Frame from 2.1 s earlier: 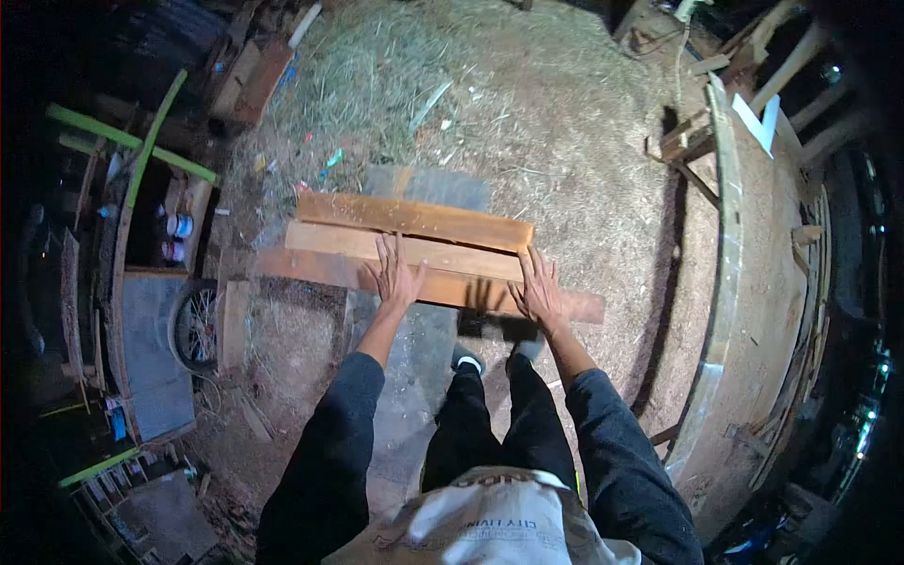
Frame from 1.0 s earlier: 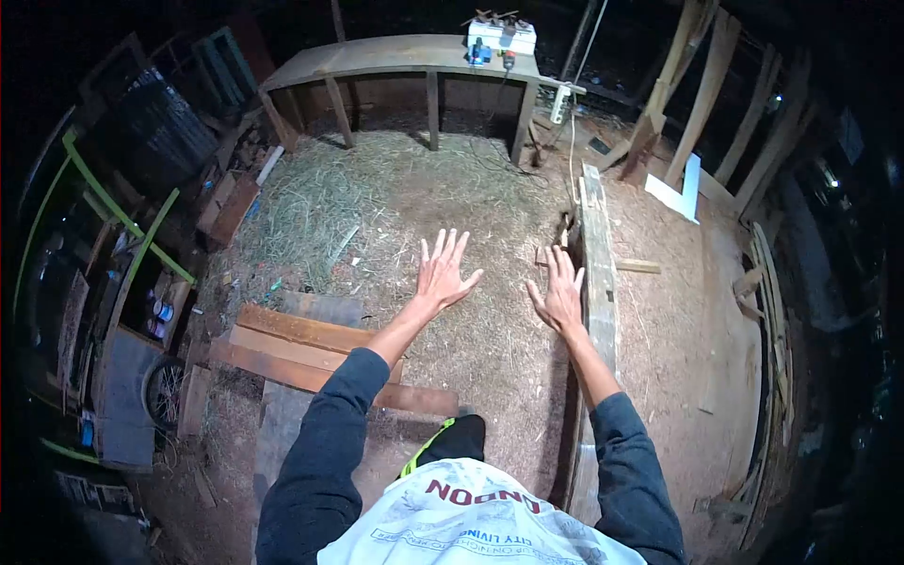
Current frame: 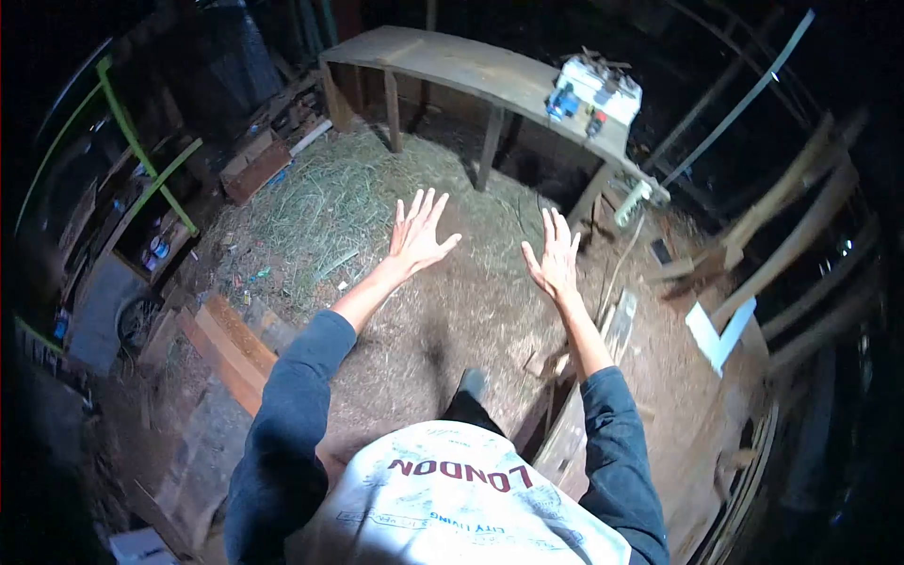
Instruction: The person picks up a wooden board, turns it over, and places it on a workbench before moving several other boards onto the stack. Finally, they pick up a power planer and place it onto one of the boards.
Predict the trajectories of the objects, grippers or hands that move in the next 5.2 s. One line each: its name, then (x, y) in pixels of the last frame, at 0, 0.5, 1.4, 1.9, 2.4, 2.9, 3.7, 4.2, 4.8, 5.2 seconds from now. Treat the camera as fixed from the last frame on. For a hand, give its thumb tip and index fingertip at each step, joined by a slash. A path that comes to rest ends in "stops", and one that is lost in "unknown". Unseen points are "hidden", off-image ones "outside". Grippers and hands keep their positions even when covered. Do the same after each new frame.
short pale wooden board: hidden (400, 53) (400, 53) (400, 53) (400, 53) (400, 53) (405, 47) (423, 46) (486, 49) (534, 81)

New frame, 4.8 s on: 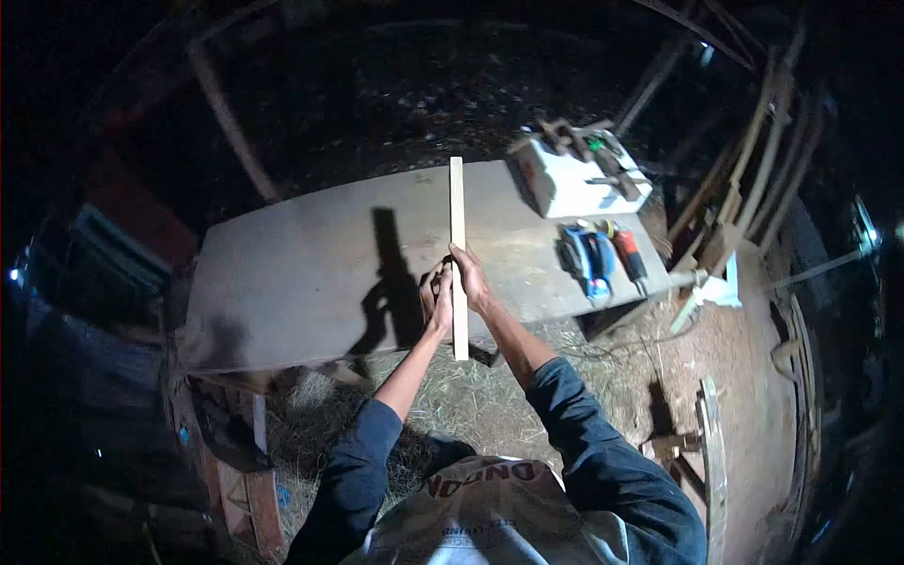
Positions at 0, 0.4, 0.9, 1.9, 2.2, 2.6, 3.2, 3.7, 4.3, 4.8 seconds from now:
short pale wooden board: (459, 258) (604, 307) (690, 382) (739, 497) (738, 531) outside outside outside hidden hidden
left hand: (448, 269)/(450, 263) (607, 280)/(599, 265) (724, 343)/(714, 322) (768, 480)/(765, 480) (766, 518)/(761, 518) (758, 560)/(754, 559) outside unknown
right hand: (450, 248)/(445, 243) (613, 304)/(606, 289) (703, 391)/(704, 372) (741, 493)/(747, 509) (741, 529)/(745, 544) outside outside unknown

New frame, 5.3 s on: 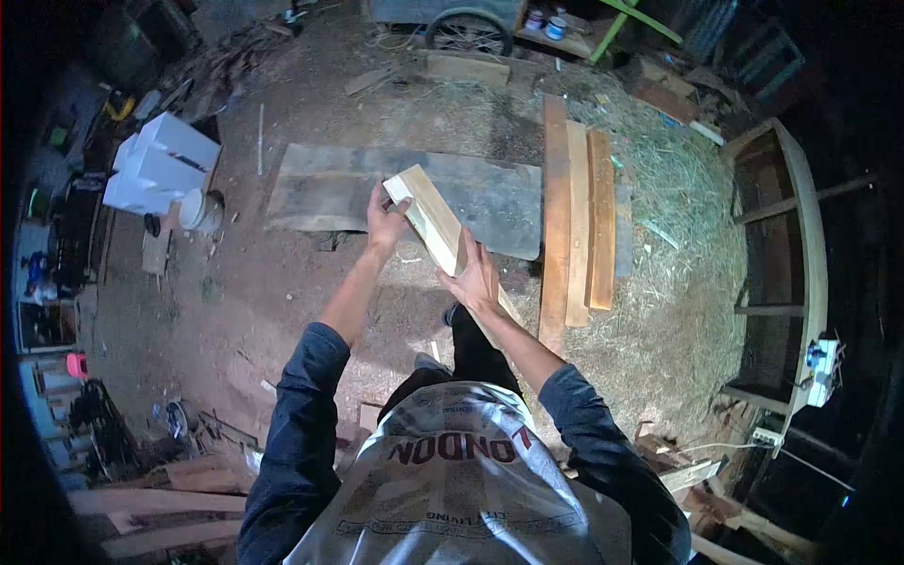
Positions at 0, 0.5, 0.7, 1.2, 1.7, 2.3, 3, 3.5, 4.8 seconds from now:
short pale wooden board: (449, 246) (499, 204) (516, 207) (557, 218) (567, 218) (575, 219) stops
smooth orange-brown plank: (602, 219) (602, 219) (602, 219) (602, 219) (602, 219) (602, 219) (602, 219) (604, 212) (628, 212)
left hand: (409, 200)/(381, 179) (475, 162)/(457, 140) (500, 173)/(484, 151) (547, 206)/(540, 191) (562, 206)/(556, 190) (575, 211)/(567, 197) (571, 215)/(563, 198) (566, 213)/(561, 194) (590, 215)/(606, 209)
right hand: (440, 273)/(470, 226) (487, 220)/(521, 196) (504, 220)/(536, 204) (542, 225)/(572, 215) (555, 222)/(583, 215) (563, 226)/(591, 219) (596, 223)/(621, 223) (597, 232)/(617, 230) (631, 232)/(630, 238)

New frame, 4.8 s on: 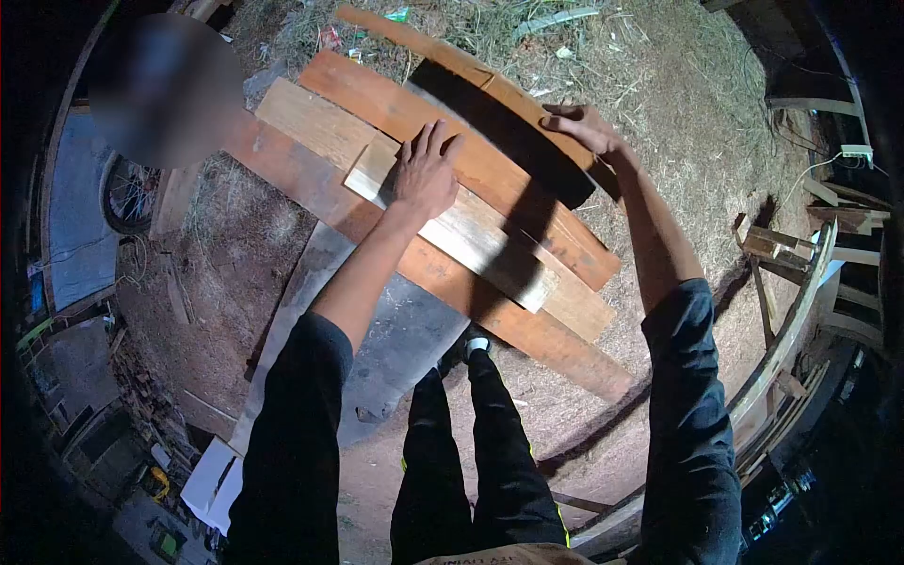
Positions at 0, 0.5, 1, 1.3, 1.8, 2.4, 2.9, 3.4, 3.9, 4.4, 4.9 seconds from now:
short pale wooden board: (449, 223) (449, 223) (449, 223) (449, 223) (449, 223) (449, 223) (448, 227) (394, 301) (405, 288) stops
smooth orange-brown plank: (494, 88) (517, 89) (526, 107) (514, 111) (496, 102) (504, 108) (513, 116) stops
left hand: (450, 179)/(457, 135) (449, 178)/(457, 134) (480, 191)/(466, 132) (480, 191)/(467, 133) (479, 191)/(466, 132) (477, 190)/(465, 133) (433, 248)/(456, 201) (368, 319)/(386, 280) (378, 304)/(400, 276) (416, 265)/(424, 228) (462, 188)/(482, 153)
right hand: (540, 128)/(544, 116) (559, 129)/(563, 133) (536, 127)/(549, 113) (538, 137)/(544, 103) (528, 125)/(538, 104) (508, 139)/(539, 98) (486, 288)/(492, 230) (424, 355)/(420, 305) (432, 342)/(431, 308) (616, 255)/(601, 269) (624, 252)/(610, 257)

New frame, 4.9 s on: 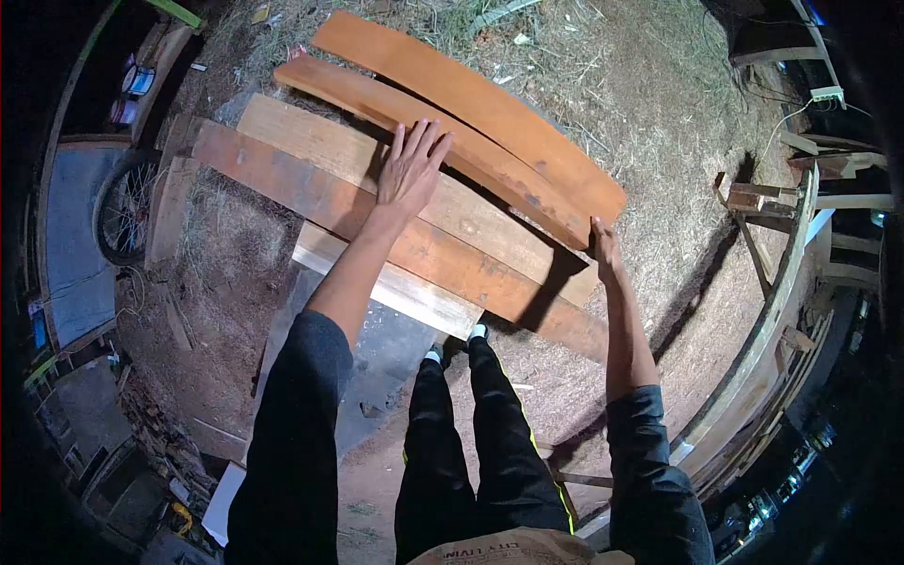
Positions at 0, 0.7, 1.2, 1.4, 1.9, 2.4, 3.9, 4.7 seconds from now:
orange plank with dark stains: (444, 141) (450, 121) (449, 113) (444, 123) (437, 115) (431, 117) (448, 86) (452, 83)
left hand: (432, 169)/(447, 134) (450, 135)/(458, 114) (438, 198)/(395, 156) (440, 198)/(396, 156) unknown
right hand: (601, 215)/(589, 224) (502, 181)/(520, 152) (469, 138)/(482, 126) (476, 130)/(486, 117) (478, 119)/(479, 128) (472, 141)/(480, 123) (492, 93)/(497, 89) (489, 141)/(493, 72)

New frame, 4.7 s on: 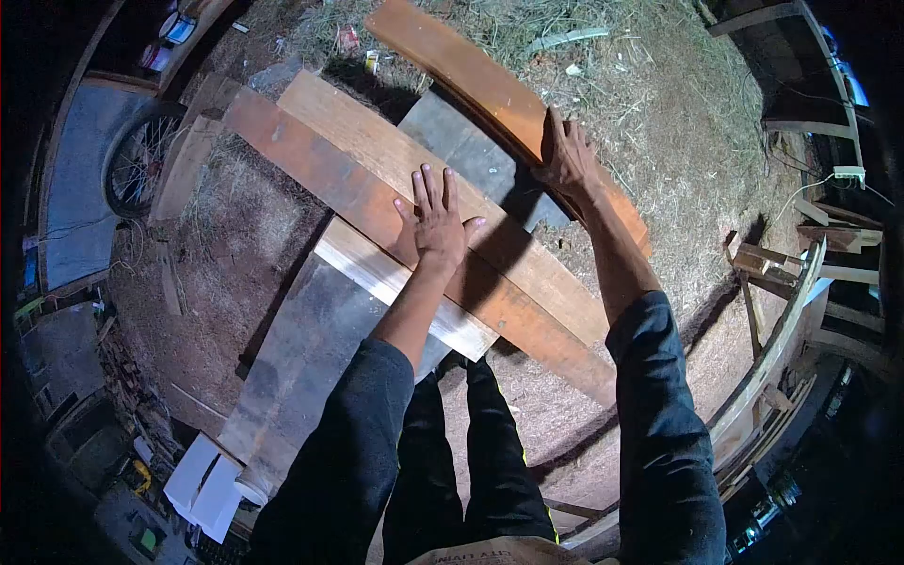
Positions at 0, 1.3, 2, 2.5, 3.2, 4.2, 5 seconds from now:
orange plank with dark stains: (517, 110) (527, 127) stops
long tan wooden plank: (460, 195) (456, 190) (463, 167) stops
left hand: (480, 219)/(445, 170) (436, 215)/(458, 169) (462, 177)/(480, 147) (449, 121)/(349, 89) (444, 109)/(416, 117) (388, 144)/(405, 125) (401, 122)/(412, 120)
right hand: (536, 173)/(556, 107) (563, 241)/(576, 274) (533, 249)/(560, 237) (551, 243)/(558, 247) (546, 251)/(566, 248) (559, 284)/(594, 226) (552, 287)/(577, 233)

